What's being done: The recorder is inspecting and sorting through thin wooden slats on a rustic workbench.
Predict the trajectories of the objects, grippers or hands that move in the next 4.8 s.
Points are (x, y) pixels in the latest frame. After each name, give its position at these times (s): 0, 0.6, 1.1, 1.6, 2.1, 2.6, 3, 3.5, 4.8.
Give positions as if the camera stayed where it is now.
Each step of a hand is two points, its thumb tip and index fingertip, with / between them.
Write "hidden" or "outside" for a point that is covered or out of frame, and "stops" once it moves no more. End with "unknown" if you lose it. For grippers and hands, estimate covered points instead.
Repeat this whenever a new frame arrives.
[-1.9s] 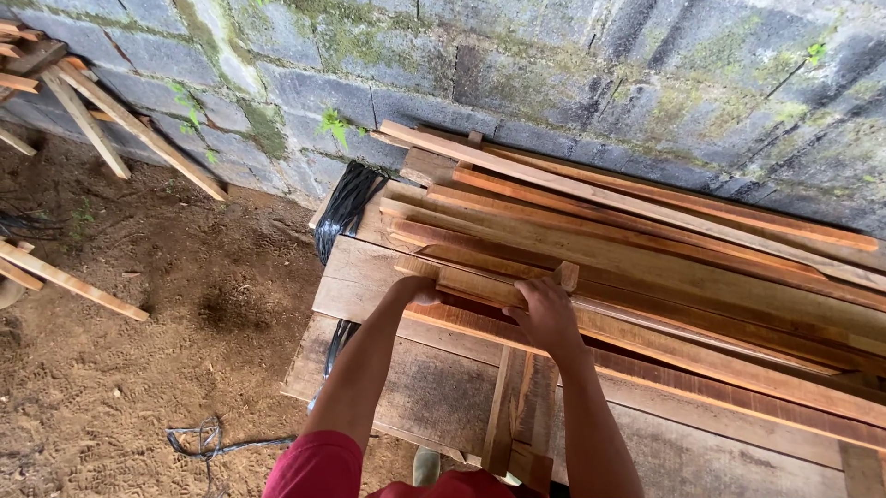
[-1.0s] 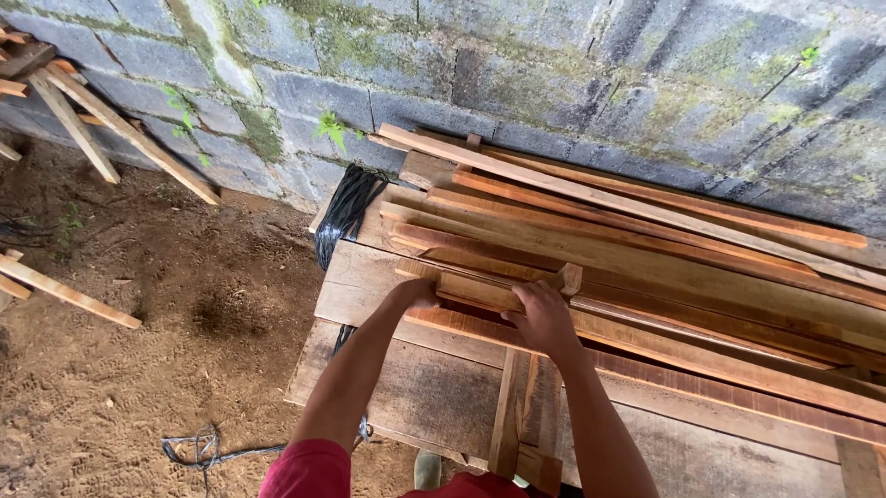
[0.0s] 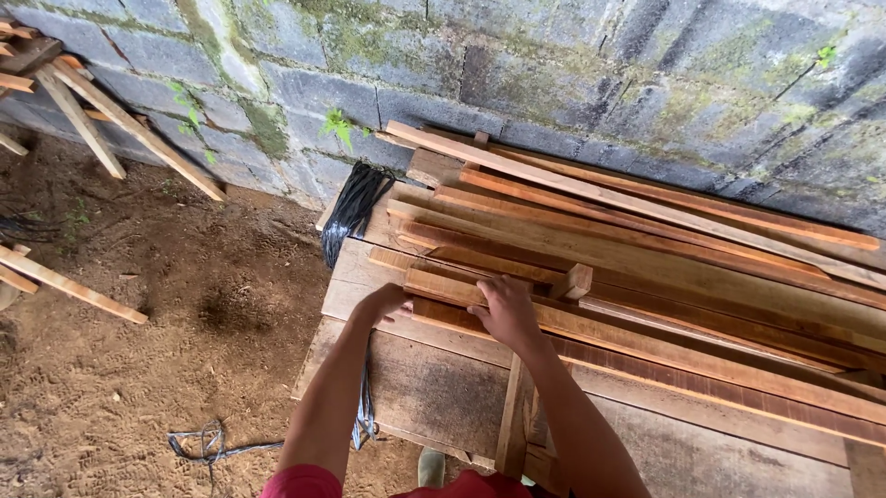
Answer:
shorter pinkish-brown wooden slat: (609, 318) (609, 318) (609, 318) (609, 318) (609, 318) (609, 318) (609, 318) (615, 340) (650, 344)
left hand: (419, 295)/(411, 300) (415, 328)/(416, 297) (416, 327)/(416, 279) (419, 331)/(421, 288) (416, 329)/(420, 289) (412, 329)/(420, 294) (407, 323)/(420, 293) (371, 282)/(347, 258) (380, 313)/(421, 263)
right hand: (471, 310)/(480, 287) (476, 308)/(482, 285) (486, 313)/(490, 290) (484, 302)/(482, 296) (480, 313)/(485, 299) (480, 315)/(480, 303) (476, 311)/(481, 299) (482, 300)/(483, 276) (486, 295)/(492, 279)

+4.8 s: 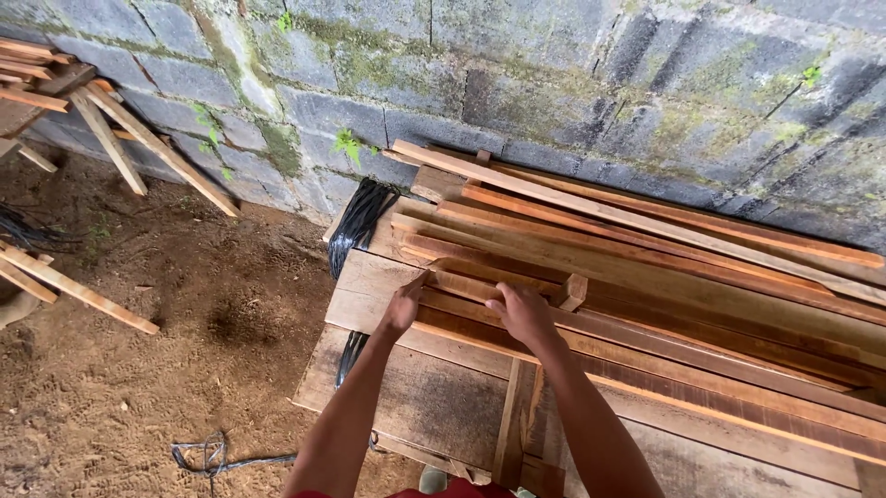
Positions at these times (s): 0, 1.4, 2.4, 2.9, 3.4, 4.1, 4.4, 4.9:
shorter pinkish-brown wooden slat: (644, 343) (675, 346) (678, 352) (662, 347) (638, 336) stops
left hand: (387, 316)/(428, 270) (460, 275)/(469, 271) (417, 281)/(413, 297) (419, 296)/(433, 303) (417, 295)/(431, 305) (415, 291)/(423, 287) (421, 279)/(427, 273) (426, 285)/(427, 285)
right hand: (491, 303)/(498, 287) (525, 320)/(529, 299) (528, 325)/(532, 306) (509, 323)/(517, 308) (485, 313)/(494, 300) (484, 303)/(490, 290) (488, 306)/(494, 290) (489, 312)/(497, 293)

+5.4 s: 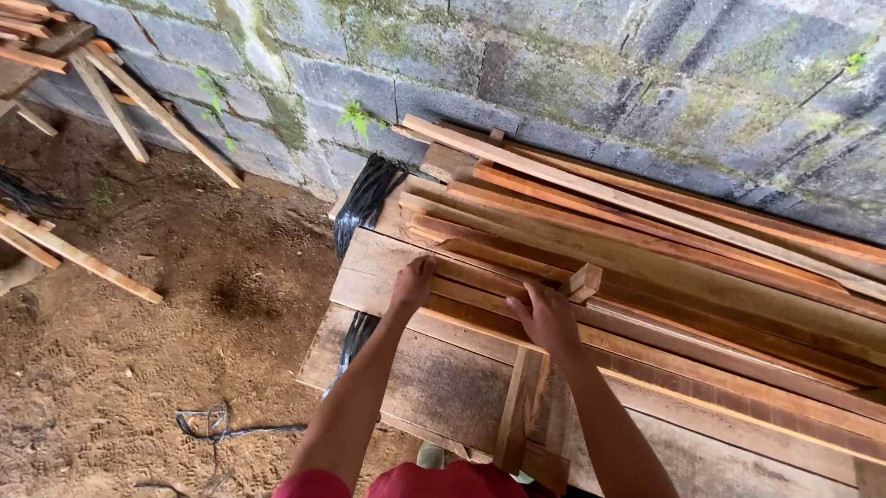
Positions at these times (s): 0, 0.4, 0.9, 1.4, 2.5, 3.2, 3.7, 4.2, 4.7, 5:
left hand: (439, 259)/(434, 261) (437, 257)/(436, 261) (434, 258)/(437, 262) (475, 316)/(468, 256) (492, 336)/(515, 285) (494, 335)/(515, 285) (511, 346)/(533, 293) (583, 362)/(607, 307) (579, 368)/(608, 315) (640, 369)/(606, 307)
right hand: (510, 303)/(527, 283) (520, 290)/(518, 276) (514, 279)/(519, 274) (502, 338)/(528, 278) (517, 336)/(537, 295) (574, 351)/(613, 319) (568, 355)/(610, 317) (679, 397)/(706, 352) (769, 437)/(801, 386) (774, 433)/(811, 383)

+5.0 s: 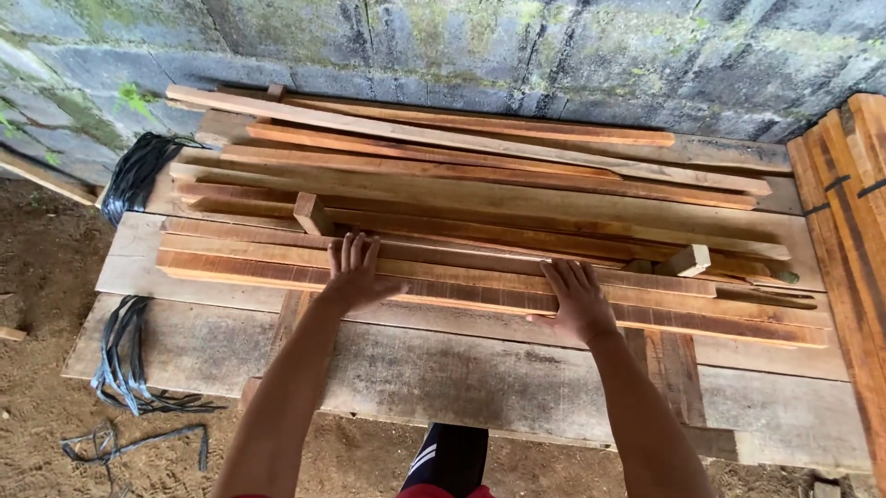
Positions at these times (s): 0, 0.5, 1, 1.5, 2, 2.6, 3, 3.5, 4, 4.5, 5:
reddish saw-marked wooden slats (stacked pair): (475, 296) (475, 296) (475, 296) (475, 296) (475, 296) (475, 296) (493, 300) (486, 306) (491, 331) (487, 320) (486, 320)
shorter pinkish-brown wooden slat: (426, 255) (434, 256) (435, 256) (433, 254) (436, 249) (436, 270) stops
left hand: (407, 289)/(378, 240) (421, 255)/(411, 248) (419, 255)/(408, 250) (417, 254)/(408, 249) (413, 249)/(410, 243) (385, 275)/(369, 308) (395, 278)/(366, 300) (386, 287)/(365, 297) (436, 342)/(439, 305) (432, 332)/(433, 293) (426, 333)/(435, 294)
right hand: (530, 316)/(542, 263) (545, 274)/(562, 264) (544, 263)/(565, 280) (547, 260)/(565, 279) (549, 255)/(566, 251) (634, 286)/(602, 305) (622, 297)/(612, 303) (629, 312)/(596, 316) (618, 338)/(591, 320) (572, 337)/(597, 320) (575, 346)/(575, 310)

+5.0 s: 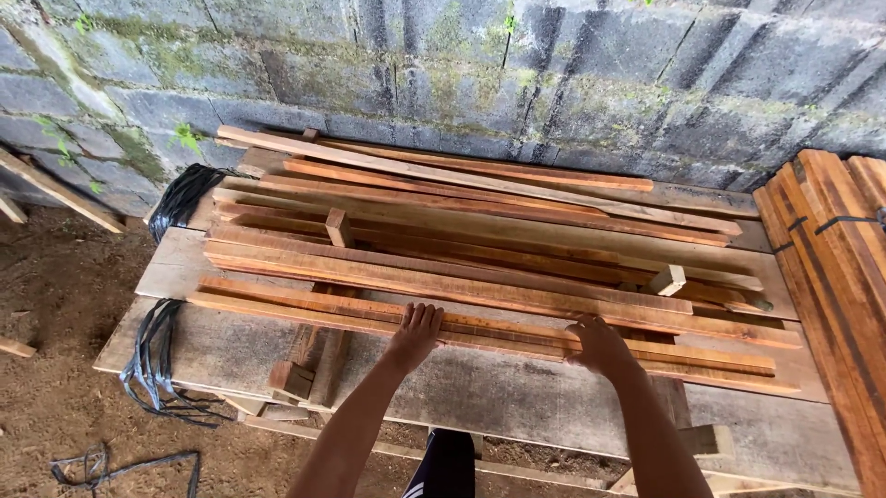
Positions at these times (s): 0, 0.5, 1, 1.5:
reddish saw-marked wooden slats (stacked pair): (487, 335) (484, 344) (486, 354) (481, 380)
left hand: (431, 347)/(441, 308) (432, 343)/(432, 329) (409, 360)/(413, 322) (385, 377)/(396, 354)
right hand: (568, 361)/(569, 329) (567, 377)/(578, 349) (576, 383)/(577, 361) (578, 412)/(577, 390)

